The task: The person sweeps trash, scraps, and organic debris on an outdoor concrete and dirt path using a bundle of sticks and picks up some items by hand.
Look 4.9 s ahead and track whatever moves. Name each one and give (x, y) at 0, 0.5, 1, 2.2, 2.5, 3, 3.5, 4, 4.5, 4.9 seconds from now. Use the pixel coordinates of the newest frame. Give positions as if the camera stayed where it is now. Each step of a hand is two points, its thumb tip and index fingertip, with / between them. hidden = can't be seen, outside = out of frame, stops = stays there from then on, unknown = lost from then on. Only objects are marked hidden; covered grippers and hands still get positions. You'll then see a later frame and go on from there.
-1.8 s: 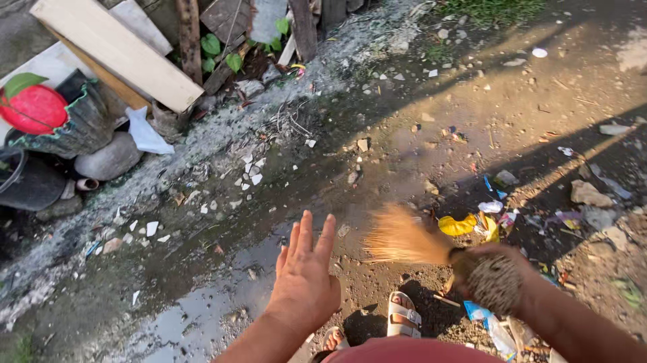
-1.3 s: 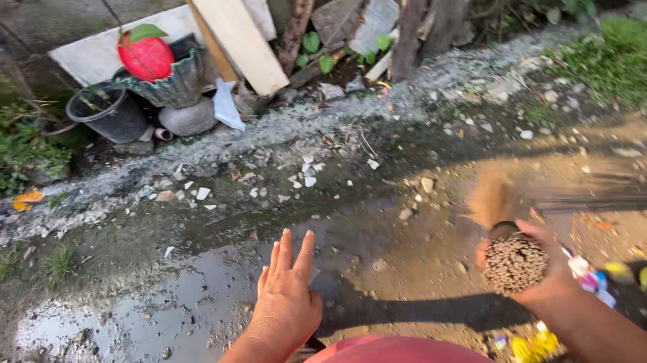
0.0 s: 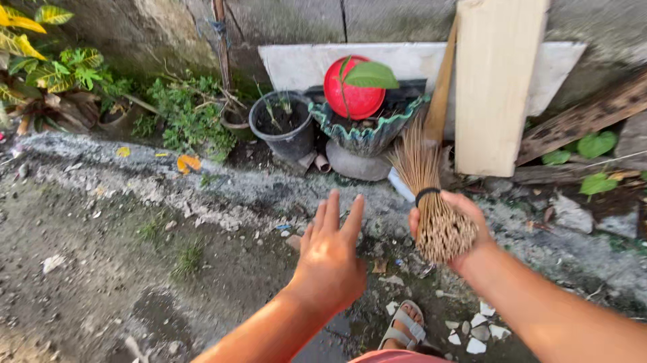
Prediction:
stick broom: (429, 197) (394, 196) (374, 172) outside outside outside outside outside outside hidden
white plastic bag: (400, 186) (412, 192) hidden outside outside outside stops
left hand: (354, 261)/(355, 195) (323, 221)/(334, 167) (289, 178)/(317, 141) (481, 275)/(544, 256) (605, 362)/outside outside outside outside outside unknown
right hand: (446, 194)/(426, 203) (396, 174)/(380, 178) (386, 165)/(376, 169) outside outside outside outside outside outside unknown

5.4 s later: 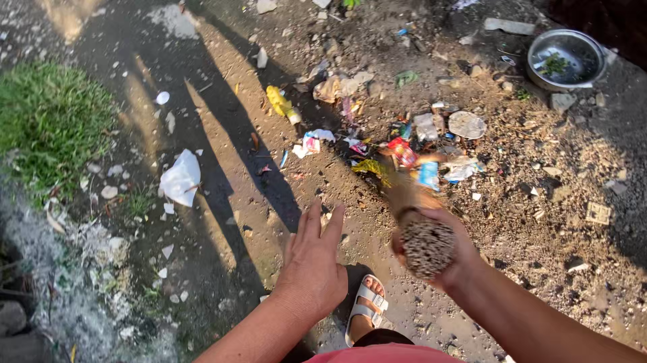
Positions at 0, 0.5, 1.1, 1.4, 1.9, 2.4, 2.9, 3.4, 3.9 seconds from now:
stick broom: (412, 217) (569, 227) (380, 95) (463, 122) (390, 75) (516, 97) (509, 76) (619, 63) (632, 48)
red snack wrapper: (401, 151) (401, 151) (352, 96) (343, 92) stops
blue wrapper: (429, 174) (440, 120) (361, 14) (334, 101) stops
round beige lid: (467, 124) (467, 124) (467, 124) (467, 124) (467, 124) (467, 124) (474, 91) (505, 64) (505, 64)
left hand: (334, 268)/(335, 202) (395, 191)/(409, 136) (371, 121)/(383, 73) (378, 108)/(391, 63) (372, 99)/(383, 48) (370, 101)/(376, 53) (440, 70)/(446, 21) (505, 46)/outside (522, 48)/outside
right hand: (425, 211)/(407, 221) (580, 242)/(552, 259) (416, 108)/(391, 129) (465, 111)/(447, 136) (415, 82)/(398, 109) (523, 79)/(514, 97) (536, 78)/(511, 102) (637, 49)/(609, 67) outside/(629, 77)

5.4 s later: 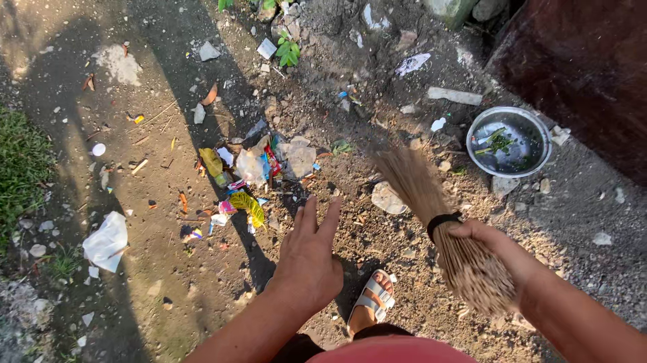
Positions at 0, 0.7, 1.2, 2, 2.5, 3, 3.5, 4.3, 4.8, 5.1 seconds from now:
stick broom: (440, 220) (370, 235) (510, 225) (383, 192) (244, 140) (329, 93) (274, 94) (170, 38) (185, 33) (210, 52)
round beige lid: (388, 198) (388, 198) (422, 168) (413, 172) (413, 172) (413, 172) hidden hidden hidden hidden
crumpled brown scrap: hidden hidden hidden hidden hidden (73, 100) (134, 138) stops
left hand: (330, 264)/(334, 197) (311, 271)/(311, 204) (321, 264)/(322, 198) (291, 250)/(284, 192) (203, 204)/(190, 152) (193, 161)/(182, 116) (201, 150)/(186, 105) (171, 108)/(169, 105) (149, 34)/(152, 42) (176, 48)/(173, 58)
right hand: (461, 209)/(454, 228) (404, 247)/(395, 270) (502, 252)/(512, 262) (397, 213)/(396, 230) (246, 128)/(245, 145) (323, 95)/(333, 114) (286, 88)/(284, 116) (184, 34)/(201, 66) (141, 1)/(172, 39) (173, 26)/(188, 38)

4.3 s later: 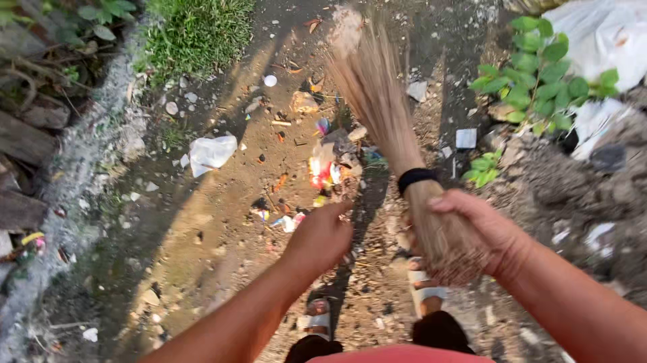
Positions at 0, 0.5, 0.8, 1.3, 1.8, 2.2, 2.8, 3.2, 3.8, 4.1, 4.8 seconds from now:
stick broom: (414, 173) (429, 161) (430, 186) outside (397, 134) (416, 324) (423, 248) (374, 193) (338, 213) (338, 165) (278, 142)
yellow striped leaf: (313, 234) (313, 234) (313, 234) (313, 234) (303, 148) (298, 137) (298, 137) (298, 137) (298, 137) (298, 137) (268, 124)
red snack wrapper: (321, 175) (321, 175) (321, 175) (321, 175) (335, 116) (316, 51) stops
left hand: (348, 225)/(349, 200) (400, 141)/(394, 138) (409, 185)/(397, 180) outside outside outside outside (340, 362)/(324, 354) (289, 314)/(276, 306) (230, 292)/(225, 285) (163, 299)/(164, 291)
right hand: (433, 202)/(410, 207) (426, 110)/(412, 149) (423, 121)/(422, 135) outside (381, 141)/(381, 150) (424, 296)/(432, 325) (435, 256)/(439, 276) (371, 187)/(374, 206) (336, 196)/(340, 214) (340, 183)/(347, 190) (283, 138)/(285, 150)

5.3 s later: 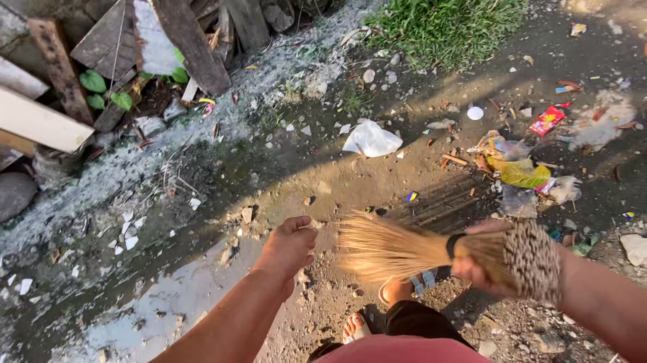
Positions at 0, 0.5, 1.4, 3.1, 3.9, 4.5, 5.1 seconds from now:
stick broom: (450, 247) (443, 216) (456, 109) outside outside (460, 96) outside
white plastic bag: (371, 140) (371, 140) (398, 120) (631, 66) stops
crumpled brown scrap: (490, 144) (490, 144) hidden hidden hidden hidden outside
left hand: (316, 231)/(311, 220) (353, 203)/(346, 194) (353, 156)/(343, 154) outside/(368, 2) outside outside outside
right hand: (472, 232)/(462, 256) (466, 213)/(454, 231) (471, 94)/(471, 102) outside outside/(579, 9) (458, 92)/(446, 93) outside

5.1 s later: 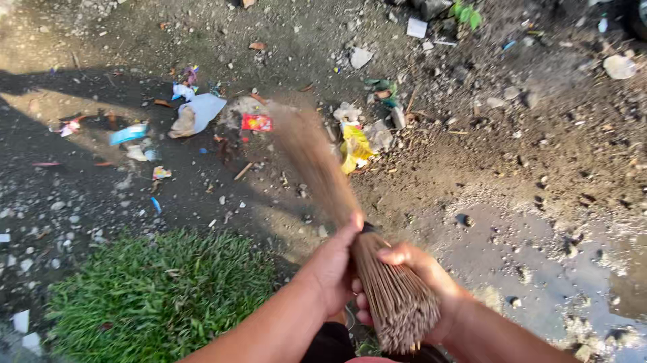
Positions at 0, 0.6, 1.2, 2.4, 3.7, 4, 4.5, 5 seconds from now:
stick broom: (359, 230) (377, 254) (340, 183) (538, 127) (479, 64) (501, 86) (541, 51) (480, 73)
yellow striped leaf: (354, 147) (354, 147) (317, 126) (187, 67) stops
crumpled brown scrap: (183, 123) (171, 132) (171, 132) hidden hidden hidden hidden hidden
left hand: (349, 213)/(370, 237) (375, 244)/(384, 262) (320, 244)/(323, 245) (408, 168)/(397, 179) (426, 143)/(415, 158) (427, 139)/(418, 155) (431, 134)/(417, 149) (425, 132)/(419, 148)
right hand: (379, 252)/(354, 273) (423, 274)/(397, 295) (360, 175)/(350, 195) (553, 134)/(537, 155) (513, 61)/(484, 90) (530, 73)/(504, 107) (555, 53)/(527, 74) (502, 62)/(477, 83)

